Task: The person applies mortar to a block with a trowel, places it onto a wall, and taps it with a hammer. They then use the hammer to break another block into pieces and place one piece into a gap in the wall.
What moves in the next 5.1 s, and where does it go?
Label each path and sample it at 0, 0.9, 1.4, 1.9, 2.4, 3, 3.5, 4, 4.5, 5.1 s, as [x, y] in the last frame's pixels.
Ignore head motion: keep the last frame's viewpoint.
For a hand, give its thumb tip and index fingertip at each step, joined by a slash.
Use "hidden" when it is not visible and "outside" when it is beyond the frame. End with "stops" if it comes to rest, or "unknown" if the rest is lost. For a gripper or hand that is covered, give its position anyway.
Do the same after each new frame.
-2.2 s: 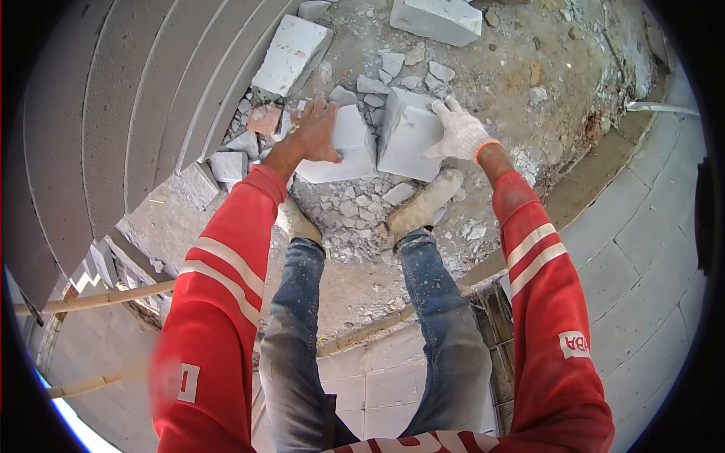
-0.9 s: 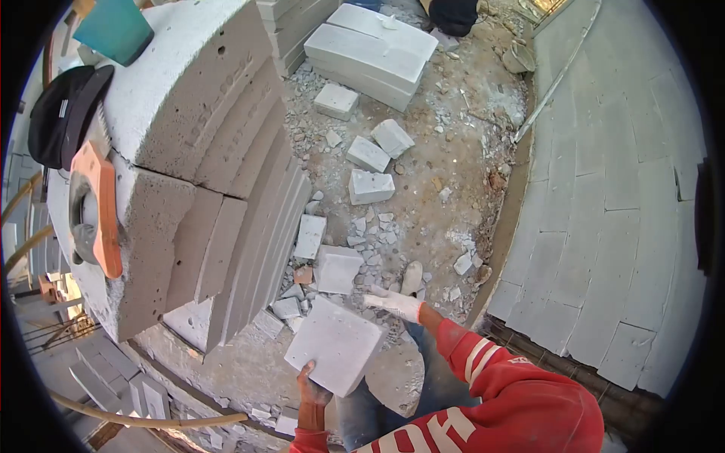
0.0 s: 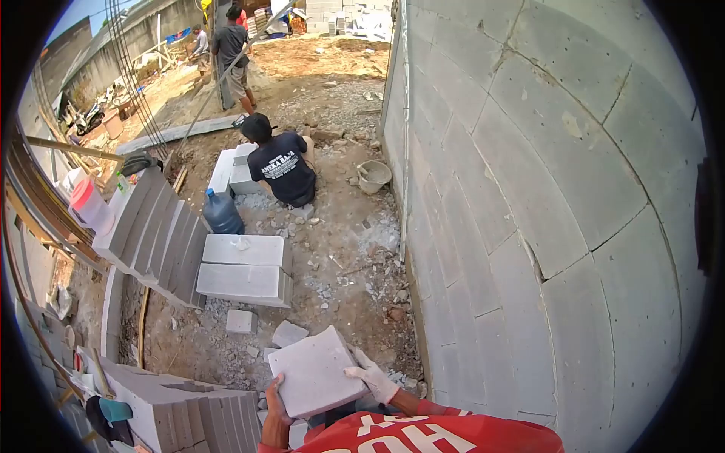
light grey concrete block: [316, 371] [349, 152] [352, 104] [346, 100] [350, 102] [342, 146] stops
left hand: [280, 375]/[294, 368] [338, 163]/[330, 145] [339, 104]/[346, 105] [331, 99]/[333, 109] [336, 101]/[347, 106] [336, 145]/[335, 141] [337, 149]/[335, 143] stops
right hand: [345, 369]/[345, 349] [352, 159]/[368, 142] [362, 103]/[365, 98] [354, 92]/[366, 94] [356, 98]/[364, 103] [363, 170]/[364, 179] [367, 178]/[370, 180] [372, 174]/[375, 176] [367, 167]/[365, 168] [364, 189]/[369, 189]

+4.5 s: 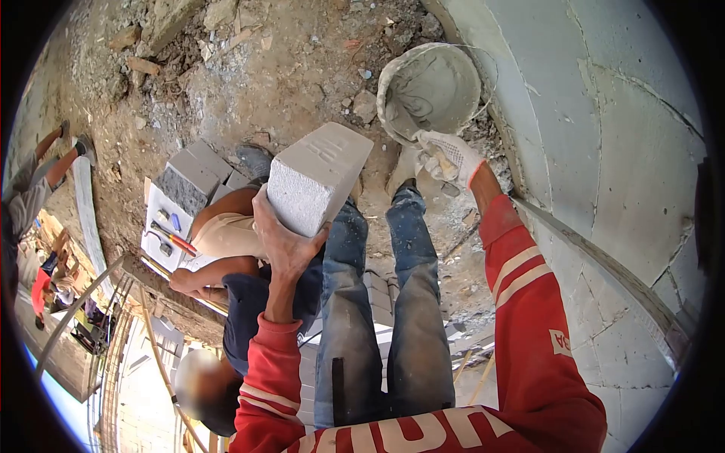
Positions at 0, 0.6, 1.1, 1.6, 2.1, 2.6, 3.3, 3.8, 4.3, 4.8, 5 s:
light grey concrete block: [318, 178] [317, 168] [326, 169] [324, 170] [323, 172] [359, 160] [423, 142] [426, 145] [423, 164] [420, 178] [413, 173]
wooden-handled mortar trowel: [408, 129] [439, 181] [439, 162] [445, 124] [411, 121] [457, 159] [516, 176] [476, 228] [490, 163] [486, 181] [468, 217]
right hand: [423, 137]/[420, 147] [450, 219]/[460, 202] [452, 193]/[449, 192] [460, 148]/[459, 148] [417, 150]/[421, 150] [452, 209]/[464, 183] [487, 245]/[517, 224] [470, 281]/[494, 256] [478, 240]/[507, 216] [482, 272]/[501, 240] [468, 305]/[484, 275]

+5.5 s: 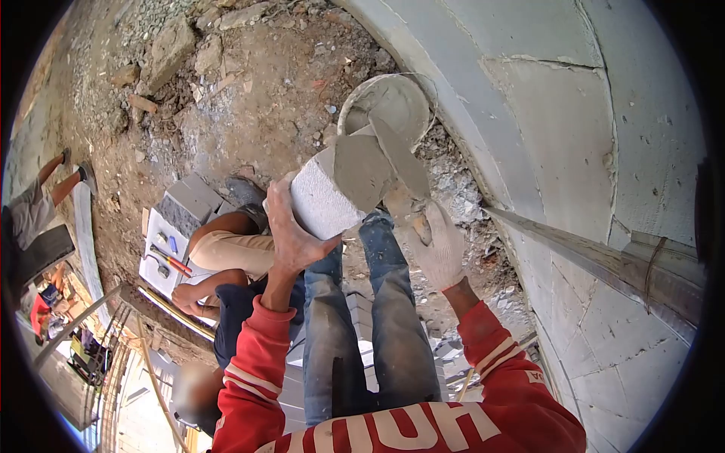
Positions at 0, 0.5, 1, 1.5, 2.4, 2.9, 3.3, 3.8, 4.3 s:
light grey concrete block: [343, 181] [354, 184] [326, 163] [284, 182] hidden hidden hidden hidden hidden
wooden-handled mortar trowel: [404, 165] [412, 165] [424, 236] [395, 194] hidden hidden hidden hidden hidden
left hand: [334, 227]/[298, 174] [336, 226]/[307, 174] [326, 213]/[282, 170] [279, 263]/[195, 179] unknown
right hand: [418, 234]/[429, 208] [424, 234]/[433, 212] [427, 282]/[436, 260] [418, 263]/[465, 209] unknown

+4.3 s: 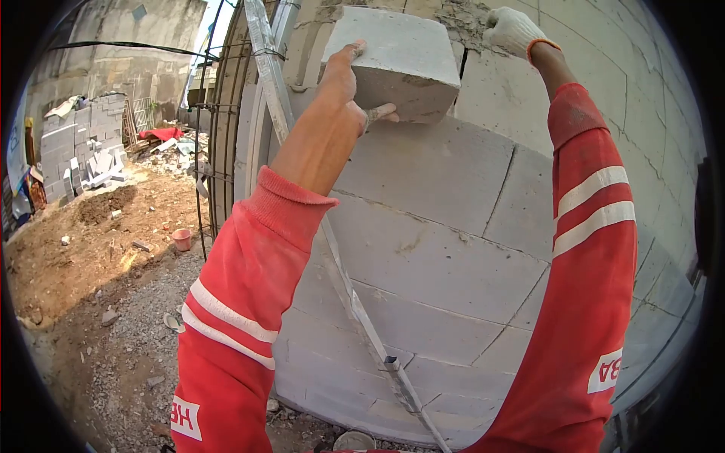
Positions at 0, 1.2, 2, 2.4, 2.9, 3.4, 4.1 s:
light grey concrete block: [397, 63] [394, 55] [387, 42] [368, 56] [348, 59] [352, 57] [325, 51]
left hand: [369, 39]/[356, 59] [365, 30]/[354, 54] [362, 38]/[349, 46] [342, 48]/[329, 60] [255, 59]/[245, 59] [281, 110]/[238, 98] [264, 58]/[272, 56]
right hand: [471, 12]/[491, 15] [433, 29]/[424, 40] [421, 30]/[424, 38] [397, 42]/[404, 51] [381, 55]/[393, 63] [383, 52]/[390, 58] [346, 50]/[359, 57]

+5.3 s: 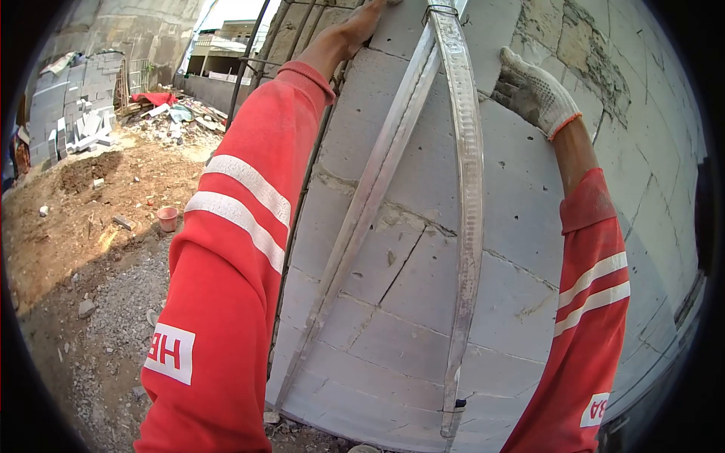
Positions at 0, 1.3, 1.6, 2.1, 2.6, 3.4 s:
left hand: [394, 3]/[399, 6] [392, 0]/[398, 12] [387, 2]/[394, 17] [384, 2]/[394, 14] [380, 3]/[390, 13] [382, 24]/[380, 31]
right hand: [505, 52]/[496, 63] [493, 49]/[486, 57] [494, 48]/[486, 56] [491, 48]/[486, 57] stops

